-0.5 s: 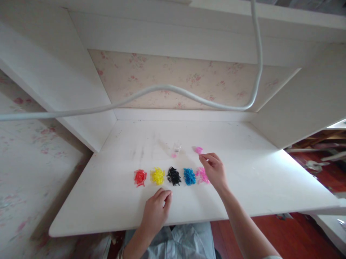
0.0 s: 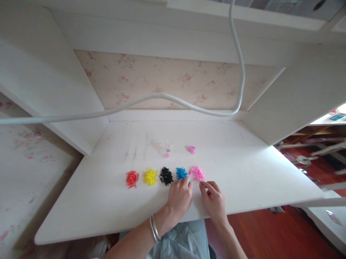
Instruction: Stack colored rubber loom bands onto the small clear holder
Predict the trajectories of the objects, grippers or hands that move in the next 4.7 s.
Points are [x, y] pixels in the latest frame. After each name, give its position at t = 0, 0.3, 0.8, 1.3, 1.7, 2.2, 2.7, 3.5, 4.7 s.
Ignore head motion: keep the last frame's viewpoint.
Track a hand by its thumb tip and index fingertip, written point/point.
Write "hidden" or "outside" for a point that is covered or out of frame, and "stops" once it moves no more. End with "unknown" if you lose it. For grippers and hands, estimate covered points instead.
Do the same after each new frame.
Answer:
pink loom band: hidden hidden [192, 173] [169, 143] [170, 142] hidden hidden hidden hidden
pink loom band: hidden hidden hidden hidden hidden [191, 175] [173, 141] [166, 144] [167, 143]
left hand: [190, 187]/[191, 188] [191, 183]/[194, 180] [189, 180]/[192, 180] [167, 143]/[167, 143] [169, 141]/[169, 142] [164, 148]/[165, 148] [153, 190]/[155, 190] stops
right hand: [201, 184]/[199, 183] [201, 184]/[198, 183] [199, 184]/[195, 181] [193, 181]/[190, 180] [194, 181]/[191, 181] [194, 177]/[191, 177] [175, 140]/[174, 141] [169, 143]/[168, 144] [171, 141]/[168, 143]

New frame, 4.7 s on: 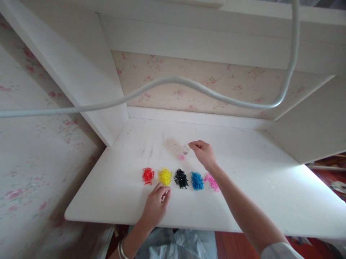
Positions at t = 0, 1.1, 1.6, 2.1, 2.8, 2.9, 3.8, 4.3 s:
pink loom band: hidden hidden [206, 168] [209, 171] [195, 151] [193, 147] hidden hidden
left hand: [170, 190]/[174, 193] [206, 180]/[207, 181] [201, 167]/[199, 169] [208, 170]/[205, 171] [193, 152]/[192, 152] [190, 147]/[189, 147] [189, 145]/[187, 147] [207, 184]/[208, 186]
right hand: [192, 145]/[188, 146] [222, 192]/[216, 193] [217, 190]/[212, 189] [215, 176]/[216, 172] [220, 187]/[216, 183] [220, 188]/[217, 184] [227, 193]/[222, 192] [229, 189]/[224, 189]

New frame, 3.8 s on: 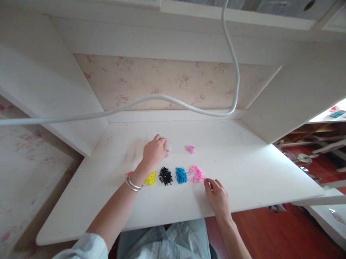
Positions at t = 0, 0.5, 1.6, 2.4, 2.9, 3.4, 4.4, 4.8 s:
pink loom band: [204, 179] [203, 176] [177, 151] hidden hidden hidden hidden hidden
left hand: [166, 142]/[166, 145] [185, 176]/[186, 178] [167, 194]/[170, 199] [165, 197]/[168, 203] [187, 190]/[187, 191] [189, 179]/[192, 180] [166, 141]/[167, 141] [165, 141]/[167, 140]
right hand: [206, 181]/[203, 182] [206, 177]/[204, 178] [182, 152]/[179, 154] [174, 143]/[173, 145] [199, 180]/[198, 182] [196, 182]/[194, 180] [204, 180]/[201, 182] [205, 180]/[202, 181]

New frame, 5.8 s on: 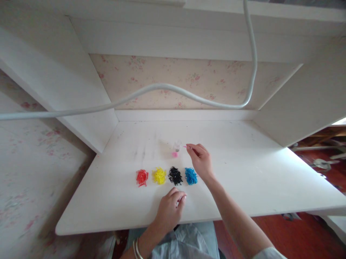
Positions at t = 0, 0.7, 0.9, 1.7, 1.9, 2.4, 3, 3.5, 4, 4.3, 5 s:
pink loom band: hidden hidden hidden hidden hidden [193, 167] [179, 143] hidden hidden hidden hidden
pink loom band: hidden hidden hidden hidden hidden hidden hidden [214, 174] [180, 142] [179, 142] hidden
left hand: [184, 197]/[189, 199] [182, 199]/[188, 199] [183, 198]/[188, 199] [204, 182]/[205, 183] [202, 183]/[205, 183] [192, 166]/[191, 166] [177, 143]/[178, 142] [179, 159]/[181, 160] [179, 197]/[184, 200] [179, 196]/[184, 201] [202, 187]/[201, 189]
right hand: [189, 148]/[186, 147] [184, 142]/[181, 140] [192, 147]/[189, 146] [213, 185]/[211, 182] [212, 185]/[211, 181] [213, 185]/[211, 183] [220, 187]/[216, 187] [218, 176]/[214, 175] [184, 142]/[181, 142] [182, 142]/[179, 141] [214, 184]/[213, 182]

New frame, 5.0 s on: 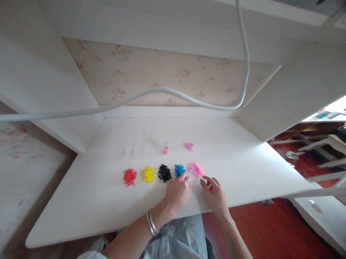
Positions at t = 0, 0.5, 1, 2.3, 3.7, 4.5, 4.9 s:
left hand: [191, 183]/[190, 185] [187, 173]/[190, 173] [189, 166]/[189, 166] [168, 135]/[170, 136] [166, 193]/[170, 198] [196, 179]/[195, 179] [190, 175]/[193, 173]
right hand: [202, 179]/[201, 177] [202, 179]/[199, 177] [210, 176]/[206, 179] [214, 178]/[210, 179] [183, 142]/[179, 144] [205, 184]/[203, 180] [207, 183]/[202, 181]

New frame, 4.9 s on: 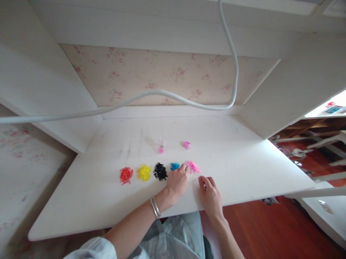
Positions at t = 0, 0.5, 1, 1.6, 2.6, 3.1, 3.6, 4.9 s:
pink loom band: hidden [201, 177] [175, 144] [162, 137] hidden hidden hidden hidden
pink loom band: hidden hidden [182, 170] [151, 166] [161, 138] hidden hidden hidden
pink loom band: hidden hidden hidden hidden [201, 177] [202, 168] [163, 139] hidden
left hand: [184, 173]/[188, 171] [187, 174]/[190, 174] [180, 173]/[180, 174] [149, 168]/[152, 169] [159, 139]/[162, 138] [158, 170]/[162, 169] [154, 187]/[160, 186] [183, 170]/[182, 172]
right hand: [201, 180]/[197, 179] [205, 177]/[202, 178] [180, 145]/[176, 146] [165, 137]/[163, 138] [205, 181]/[202, 179] [205, 170]/[204, 170] [167, 139]/[166, 139] [194, 178]/[192, 176]

